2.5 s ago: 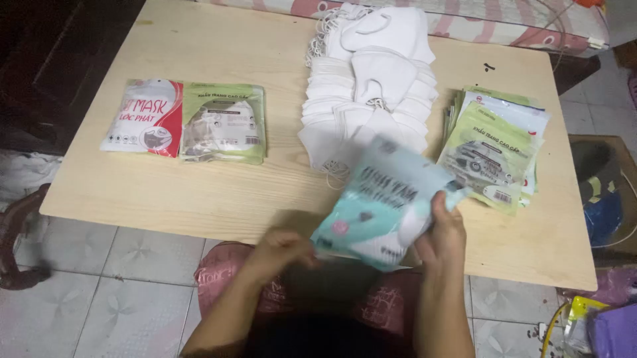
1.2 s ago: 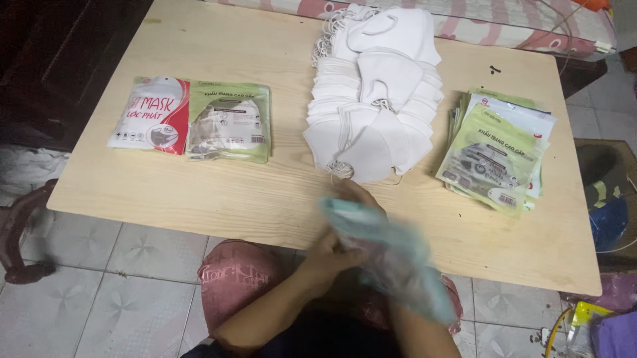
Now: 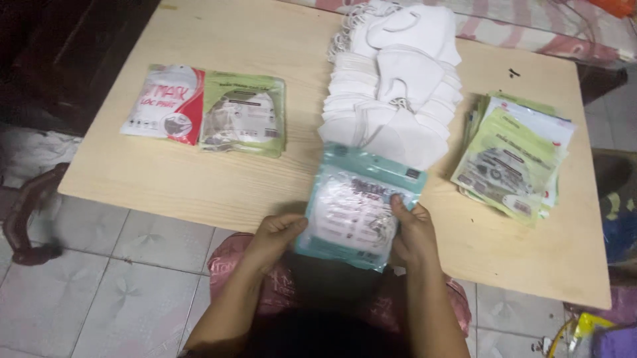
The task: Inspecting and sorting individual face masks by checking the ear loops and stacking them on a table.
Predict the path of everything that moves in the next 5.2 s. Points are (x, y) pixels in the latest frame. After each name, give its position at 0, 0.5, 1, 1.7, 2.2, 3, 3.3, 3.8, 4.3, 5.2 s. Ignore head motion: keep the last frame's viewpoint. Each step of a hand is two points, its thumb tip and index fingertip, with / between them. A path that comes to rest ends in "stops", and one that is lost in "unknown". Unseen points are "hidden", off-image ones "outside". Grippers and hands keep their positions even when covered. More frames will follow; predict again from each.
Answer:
teal mask packet: (358, 209) (333, 181) (239, 81) (213, 74) (174, 76) stops
stack of white face masks: hidden hidden hidden hidden (388, 146) (366, 181) (354, 179) (348, 178) (336, 164) (338, 170)
white face mask: hidden hidden hidden hidden hidden (396, 131) (396, 131) (389, 136) (389, 166) (360, 173)
left hand: (304, 219)/(311, 218) (317, 214)/(332, 200) (227, 102)/(237, 84) (212, 122)/(209, 80) (329, 144)/(326, 112) (354, 166)/(352, 146) (342, 163)/(354, 162) (331, 158)/(342, 160) (319, 147)/(330, 143) (322, 148)/(333, 144)
right hand: (394, 195)/(389, 193) (367, 172)/(357, 169) (354, 207)/(350, 196) (344, 284)/(336, 279) (390, 161)/(397, 151) (378, 173)/(379, 166) (397, 141)/(402, 135) (405, 138)/(412, 136) (413, 154)/(416, 149) (379, 158)/(379, 153)

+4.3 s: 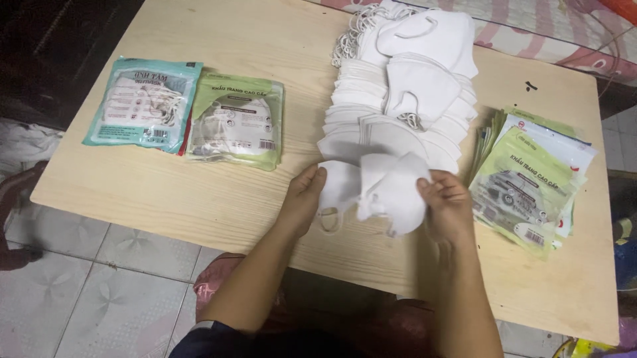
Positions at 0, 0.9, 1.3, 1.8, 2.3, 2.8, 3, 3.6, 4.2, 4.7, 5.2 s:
stack of white face masks: (338, 187) (340, 194) (342, 204) (353, 212) (354, 208) (354, 204) (354, 204) (353, 206) (345, 199) (346, 202) (351, 204)
white face mask: (396, 191) (364, 198) (369, 213) (365, 215) hidden hidden hidden hidden hidden hidden hidden
white face mask: hidden (393, 150) (393, 150) (393, 150) (393, 150) (392, 156) (398, 159) (392, 161) (402, 187) (366, 201) (361, 203)
left hand: (321, 167)/(334, 164) (324, 169)/(337, 164) (338, 179)/(352, 178) (346, 188)/(357, 191) (342, 182)/(352, 184) (337, 180)/(348, 177) (337, 180)/(348, 177) (338, 181)/(349, 178) (331, 178)/(341, 176) (327, 171)/(339, 170) (334, 177)/(344, 172)
right hand: (423, 180)/(427, 174) (386, 183)/(386, 177) (382, 197)/(383, 191) (373, 198)/(375, 192) (402, 172)/(431, 147) (421, 166)/(425, 165) (433, 166)/(432, 167) (412, 167)/(420, 165) (432, 180)/(437, 174) (387, 191)/(389, 185) (385, 192)/(387, 187)

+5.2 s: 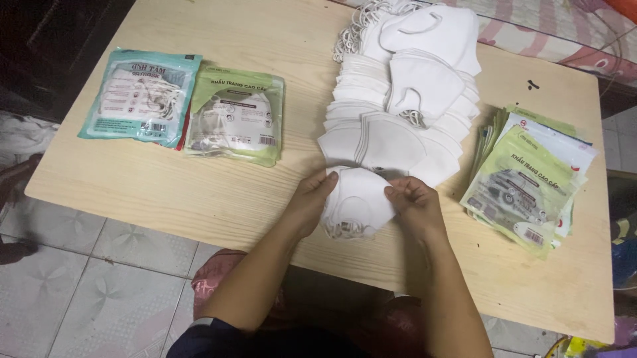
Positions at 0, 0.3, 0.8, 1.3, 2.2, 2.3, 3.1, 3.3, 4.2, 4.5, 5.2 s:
white face mask: (362, 200) (380, 197) hidden hidden hidden hidden hidden hidden hidden hidden hidden
white face mask: (393, 145) (393, 145) (393, 145) (393, 148) (363, 192) (361, 192) hidden hidden hidden hidden hidden
white face mask: hidden hidden hidden hidden (392, 141) (392, 141) (406, 149) (418, 151) (378, 188) (368, 191) (366, 196)
left hand: (335, 174)/(345, 169) (336, 173)/(345, 168) (345, 183)/(351, 177) (341, 180)/(347, 173) (340, 170)/(346, 164) (338, 174)/(344, 167) (339, 175)/(344, 168) (338, 176)/(344, 168) (335, 168)/(345, 166) (341, 174)/(349, 170) (339, 176)/(347, 172)
right hand: (387, 189)/(389, 184) (404, 186)/(405, 181) (390, 180)/(392, 184) (412, 164)/(426, 154) (389, 189)/(393, 190) (386, 188)/(391, 189) (432, 152)/(442, 149) (447, 158)/(457, 153) (401, 185)/(399, 181) (392, 188)/(391, 183) (392, 189)/(392, 189)

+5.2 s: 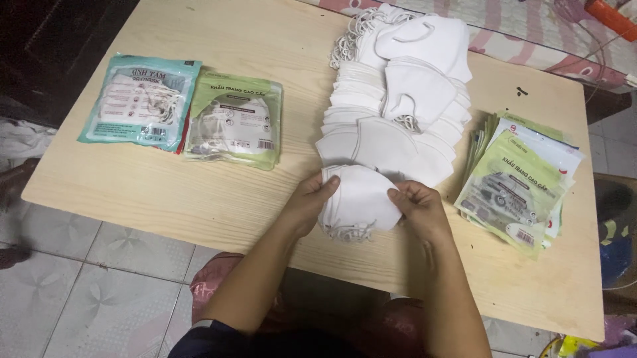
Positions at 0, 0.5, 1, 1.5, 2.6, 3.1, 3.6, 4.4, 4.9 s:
white face mask: (385, 145) (385, 145) (394, 150) (380, 200) (365, 204) hidden hidden hidden hidden
small bunch of white face masks: (418, 92) (418, 92) (418, 92) (418, 92) (418, 92) (418, 92) (413, 90) (416, 183) (411, 180)
right hand: (389, 192)/(390, 191) (399, 162)/(416, 151) (422, 158)/(431, 158) (409, 193)/(412, 185) (389, 197)/(392, 192) (428, 102)/(451, 85) (413, 91)/(435, 67) (413, 184)/(428, 168) (417, 177)/(433, 157)

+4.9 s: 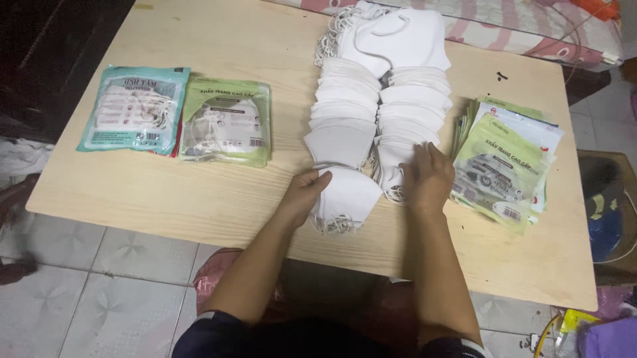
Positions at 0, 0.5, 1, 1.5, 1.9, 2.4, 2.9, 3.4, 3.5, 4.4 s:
white face mask: hidden (397, 191) (358, 206) hidden hidden hidden hidden hidden hidden hidden
white face mask: hidden hidden hidden hidden (399, 168) (419, 158) (362, 199) (354, 206) hidden hidden
left hand: (331, 174)/(336, 176) (328, 176)/(334, 178) (338, 177)/(344, 187) (334, 182)/(340, 186) (331, 181)/(334, 182) (324, 175)/(332, 183) (331, 176)/(340, 173) (336, 185)/(344, 184) (332, 183)/(339, 181) (327, 175)/(334, 174)
right hand: (403, 166)/(417, 146) (406, 171)/(412, 167) (365, 190)/(370, 187) (380, 173)/(385, 169) (402, 175)/(420, 154) (414, 169)/(434, 165) (366, 186)/(369, 187) (351, 192)/(354, 190) (373, 182)/(374, 177) (414, 168)/(423, 165)

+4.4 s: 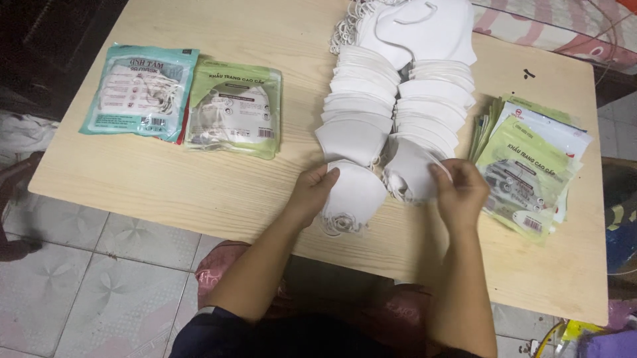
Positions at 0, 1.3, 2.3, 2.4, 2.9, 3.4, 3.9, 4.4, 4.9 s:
white face mask: hidden (412, 168) (423, 162) (409, 180) (364, 200) hidden hidden hidden hidden
white face mask: hidden hidden hidden hidden hidden (410, 167) (412, 171) (404, 177) (367, 201)
right hand: (430, 167)/(440, 164) (421, 177)/(438, 158) (460, 165)/(465, 167) (444, 168)/(449, 164) (381, 185)/(381, 185) (420, 162)/(427, 157) (434, 172)/(439, 168) (438, 166)/(443, 163) (388, 186)/(389, 184)

